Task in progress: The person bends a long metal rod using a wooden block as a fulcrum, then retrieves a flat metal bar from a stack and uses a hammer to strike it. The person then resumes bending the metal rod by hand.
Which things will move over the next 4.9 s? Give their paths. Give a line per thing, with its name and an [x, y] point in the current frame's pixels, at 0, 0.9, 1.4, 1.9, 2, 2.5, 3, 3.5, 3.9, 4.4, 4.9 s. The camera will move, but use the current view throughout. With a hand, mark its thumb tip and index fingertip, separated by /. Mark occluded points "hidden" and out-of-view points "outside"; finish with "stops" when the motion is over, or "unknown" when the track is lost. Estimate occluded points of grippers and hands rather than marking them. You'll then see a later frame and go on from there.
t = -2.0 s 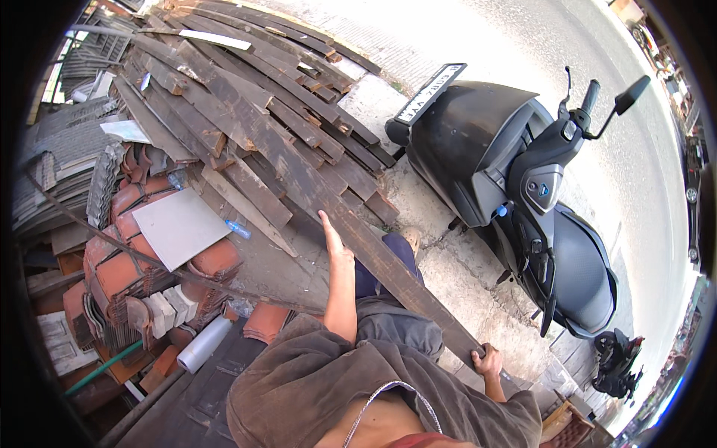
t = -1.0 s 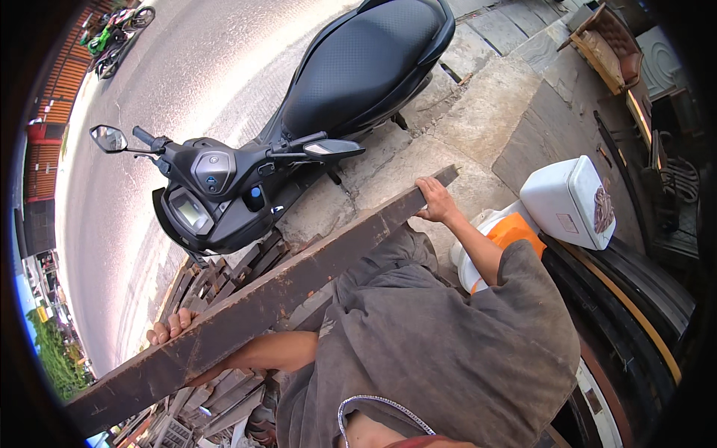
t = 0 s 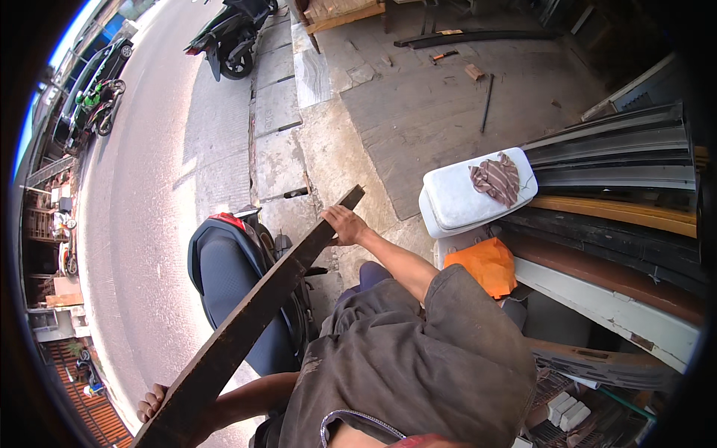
long dark wooden beam: [230, 342] [298, 59] [375, 17] [441, 8] [460, 10] [485, 6] [524, 15] [543, 35] [545, 43] [535, 53] [530, 66]
left hand: outside/[139, 411] [157, 24]/[168, 16] outside outside outside outside [522, 3]/[516, 2] [543, 26]/[541, 23] [547, 41]/[543, 39] [545, 40]/[541, 36] [543, 49]/[544, 55]
right hand: [325, 244]/[323, 214] [404, 41]/[414, 26] [478, 11]/[487, 5] [533, 13]/[540, 8] [544, 13]/[550, 8] [569, 5]/outside outside [588, 2]/outside [582, 5]/[581, 3] [544, 35]/[539, 32] [543, 49]/[539, 46]

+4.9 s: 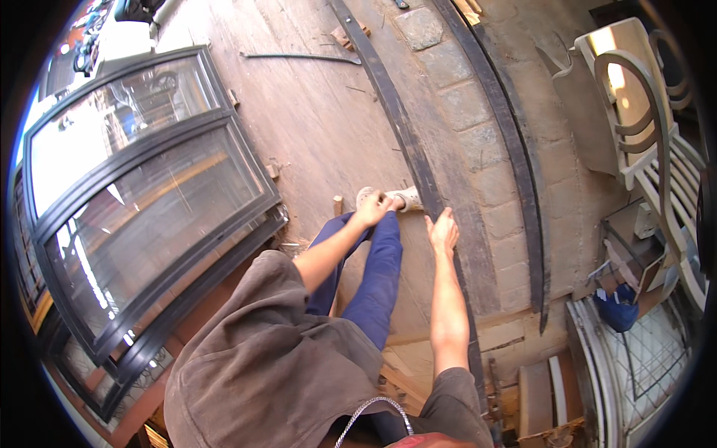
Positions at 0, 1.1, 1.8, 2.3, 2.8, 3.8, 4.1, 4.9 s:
long dark wooden beam: [426, 185] [417, 127] [363, 89] stops
claw hammer with orange and black handle: [399, 2] [399, 2] [399, 2] [399, 2] [382, 4] [359, 29] [366, 40] [359, 31]
left hand: [391, 196]/[383, 197] [352, 75]/[348, 76] [326, 39]/[319, 35] stops
right hand: [430, 219]/[446, 214] [437, 206]/[455, 200] [430, 41]/[436, 32] [410, 5]/outside [397, 24]/[402, 26] [364, 55]/[376, 58] [364, 58]/[379, 58] [374, 38]/[385, 42]

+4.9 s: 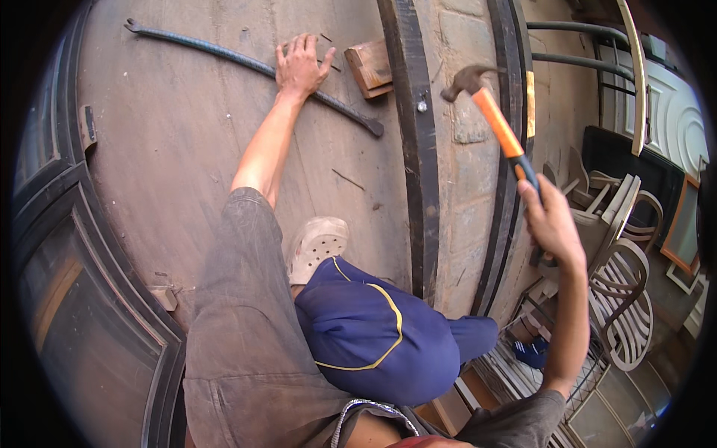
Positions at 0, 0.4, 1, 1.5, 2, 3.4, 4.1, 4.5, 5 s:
claw hammer with orange and black handle: [510, 146] [500, 135] [499, 157] [495, 96] [583, 132] [488, 158] [571, 242] [528, 195] [502, 182]
right hand: [525, 181]/[526, 192] [521, 163]/[531, 174] [533, 180]/[544, 191] [530, 121]/[545, 137] [561, 167]/[547, 180] [487, 207]/[482, 215] [518, 245]/[509, 237] [499, 230]/[492, 230] [482, 218]/[478, 223]

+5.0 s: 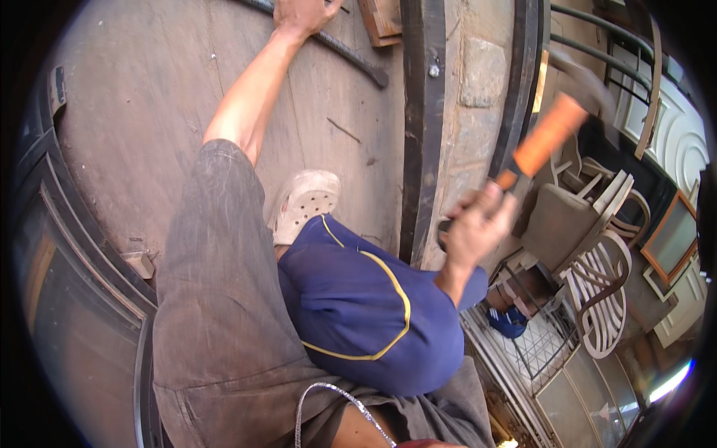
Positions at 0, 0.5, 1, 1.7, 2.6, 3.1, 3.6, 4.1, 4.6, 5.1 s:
long dark wooden beam: [420, 196] [420, 196] [420, 196] [394, 226] [395, 180] [408, 104] [423, 153] [380, 73] [400, 39] [401, 13]
claw hammer with orange and black handle: [532, 155] [462, 172] [506, 316] [328, 305] [367, 311] stops
left hand: outside outside outside [385, 202]/[411, 195] [388, 193]/[412, 187] outside [440, 130]/[487, 126] [391, 181]/[410, 180] [390, 127]/[415, 122] [390, 84]/[418, 82]
right hand: [494, 186]/[486, 191] [434, 207]/[435, 210] [482, 338]/[482, 340] [307, 307]/[293, 308] [388, 278]/[415, 273] [402, 170]/[421, 162] [404, 170]/[439, 158] [397, 274]/[415, 267] [399, 270]/[422, 262] [399, 233]/[423, 225]

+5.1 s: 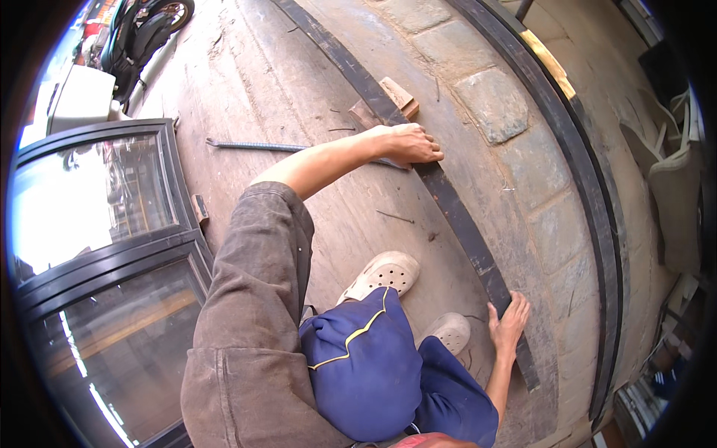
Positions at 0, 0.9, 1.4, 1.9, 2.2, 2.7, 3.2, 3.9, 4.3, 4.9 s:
long dark wooden beam: [387, 112] [398, 125] [404, 119] [461, 185] [451, 181] [439, 164] [438, 169] [451, 189] stops
claw hammer with orange and black handle: [471, 400] [471, 400] [471, 400] [471, 400] [471, 400] [461, 399] [446, 394] [512, 404] [503, 376] [513, 399]
left hand: [412, 168]/[433, 154] [439, 214]/[456, 189] [398, 137]/[418, 109] [459, 222]/[498, 198] [454, 216]/[481, 205] [436, 195]/[468, 181] [434, 190]/[461, 172] [490, 237]/[477, 219] stops
right hand: [493, 307]/[517, 291] [486, 300]/[510, 290] [467, 238]/[495, 227] [467, 254]/[498, 241] [482, 363]/[489, 368] [455, 390]/[466, 400] [433, 386]/[430, 389] [494, 407]/[485, 406] [491, 381]/[483, 385] [491, 400]/[483, 402]

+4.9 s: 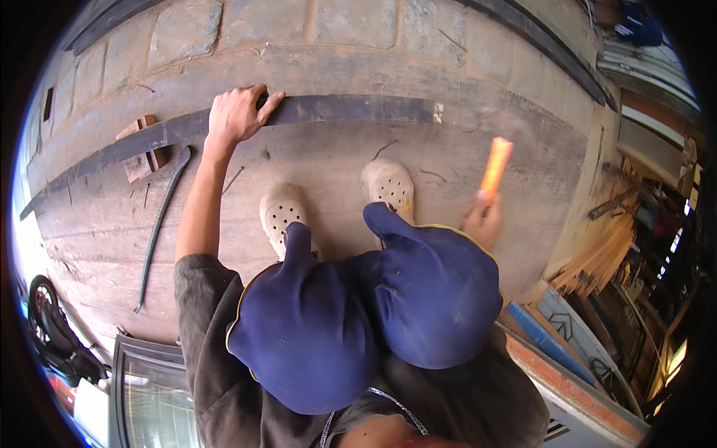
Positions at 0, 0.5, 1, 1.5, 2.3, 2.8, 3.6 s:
long dark wooden beam: [206, 123] [203, 122] [197, 122] [164, 131] [144, 137] [150, 151] [154, 157]
claw hammer with orange and black handle: [492, 179] [495, 176] [474, 184] [451, 188] stops
left hand: [279, 96]/[259, 102] [275, 95]/[258, 99] [269, 91]/[258, 94] [180, 168]/[198, 148] [174, 149]/[196, 113] [163, 155]/[183, 132] [186, 145]/[196, 145]
right hand: [484, 193]/[480, 200] [487, 192]/[482, 200] [466, 198]/[464, 204] [472, 162]/[486, 162] [320, 128]/[332, 94] [315, 140]/[331, 122] [343, 176]/[322, 121]

